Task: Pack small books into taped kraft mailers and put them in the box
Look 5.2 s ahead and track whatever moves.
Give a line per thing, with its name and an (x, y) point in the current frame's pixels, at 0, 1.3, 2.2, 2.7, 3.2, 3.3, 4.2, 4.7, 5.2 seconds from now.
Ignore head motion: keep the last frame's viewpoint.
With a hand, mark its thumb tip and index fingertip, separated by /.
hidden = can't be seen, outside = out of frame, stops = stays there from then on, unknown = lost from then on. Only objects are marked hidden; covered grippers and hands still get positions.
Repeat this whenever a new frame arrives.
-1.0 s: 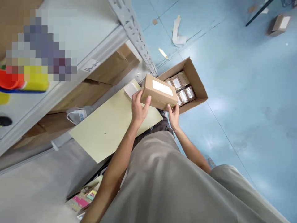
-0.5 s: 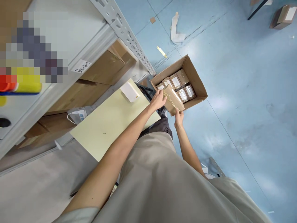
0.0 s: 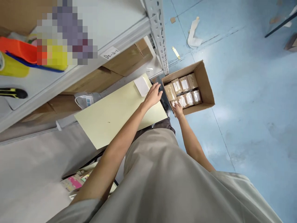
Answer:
small green and yellow book: hidden (88, 180) (88, 180) (90, 177) (84, 181) (82, 185) (59, 214) (63, 174) (58, 160)
left hand: (161, 92)/(161, 85) (109, 169)/(109, 163) (92, 204)/(93, 200) (90, 200)/(93, 194) (89, 202)/(93, 194) (89, 202)/(93, 195) outside/(70, 207) (61, 183)/(75, 168) (68, 165)/(74, 156)

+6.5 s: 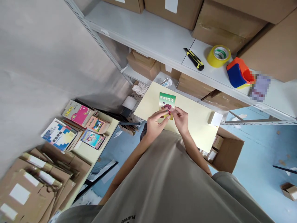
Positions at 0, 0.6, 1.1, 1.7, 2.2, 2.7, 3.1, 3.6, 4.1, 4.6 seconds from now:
small green and yellow book: (167, 105) (166, 109) (165, 106) (162, 106) (166, 107) (165, 112) (165, 109) (164, 110) (163, 113) (163, 113)
left hand: (168, 115)/(168, 110) (159, 110)/(159, 110) (165, 116)/(164, 110) (159, 111)/(158, 108) (161, 111)/(157, 104) (158, 113)/(158, 113) (159, 112)/(155, 110) (159, 110)/(156, 112) (158, 110)/(154, 113) (159, 112)/(157, 110)
right hand: (170, 108)/(167, 110) (173, 109)/(173, 106) (167, 111)/(165, 113) (171, 109)/(171, 107) (171, 110)/(169, 110) (171, 111)/(170, 111) (172, 111)/(172, 107) (172, 112)/(174, 112) (173, 114)/(169, 112) (171, 114)/(170, 114)

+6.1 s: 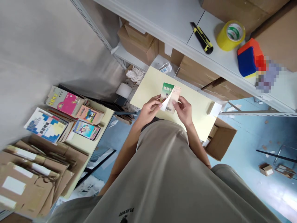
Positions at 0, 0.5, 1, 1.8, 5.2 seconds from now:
small green and yellow book: (169, 98) (169, 95) (168, 96) (150, 87) (152, 86)
left hand: (162, 105)/(161, 107) (147, 99)/(145, 103) (154, 103)/(153, 104) (145, 88)/(146, 87) (130, 100)/(130, 100)
right hand: (173, 100)/(171, 96) (178, 98)/(175, 96) (175, 97)/(171, 96) (150, 87)/(154, 90) (136, 92)/(137, 90)

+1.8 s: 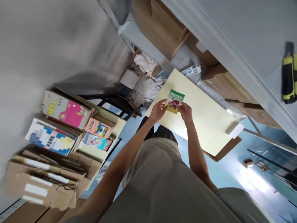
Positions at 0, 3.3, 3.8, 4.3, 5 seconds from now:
white foam wrapping sheet: hidden (140, 88) (128, 87) (114, 94) (166, 98)
left hand: (170, 105)/(168, 100) (139, 95)/(139, 96) (122, 96)/(122, 98) unknown
right hand: (175, 105)/(177, 104) (146, 87)/(148, 85) unknown

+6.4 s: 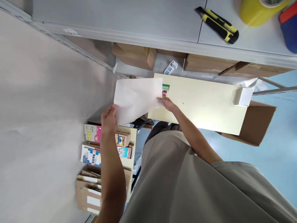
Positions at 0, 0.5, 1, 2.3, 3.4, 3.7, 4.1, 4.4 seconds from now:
small green and yellow book: (165, 91) (165, 91) (165, 91) (165, 91) (165, 85) (181, 93) (208, 113) (209, 112)
white foam wrapping sheet: (138, 99) (164, 100) (197, 109) (184, 109) stops
left hand: (117, 104)/(117, 108) (148, 100)/(147, 101) (181, 106)/(181, 105) (176, 111)/(177, 107) (165, 84)/(162, 85) (180, 93)/(175, 94) (209, 111)/(203, 112) unknown

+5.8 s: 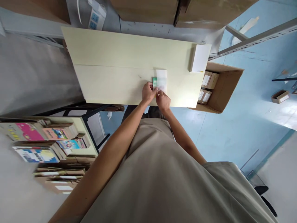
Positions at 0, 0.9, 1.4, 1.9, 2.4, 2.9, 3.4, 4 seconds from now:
small green and yellow book: (158, 85) (160, 86) (154, 88) (151, 88) (151, 87) (151, 86) (151, 84) (146, 84)
white foam wrapping sheet: (123, 85) (122, 84) (120, 85) (119, 86) (117, 86) (117, 86) (114, 84) (106, 85)
left hand: (156, 88)/(154, 86) (158, 89)/(154, 86) (149, 89)/(148, 88) (146, 87)/(147, 86) (148, 88)/(148, 90) (144, 87)/(145, 87) (156, 93)/(153, 88) (150, 95)/(151, 88)
right hand: (158, 94)/(157, 94) (166, 84)/(166, 83) (162, 84)/(162, 85) (160, 87)/(164, 87) (154, 90)/(153, 88) (157, 81)/(158, 83) (155, 81)/(158, 85) (153, 87)/(146, 85)

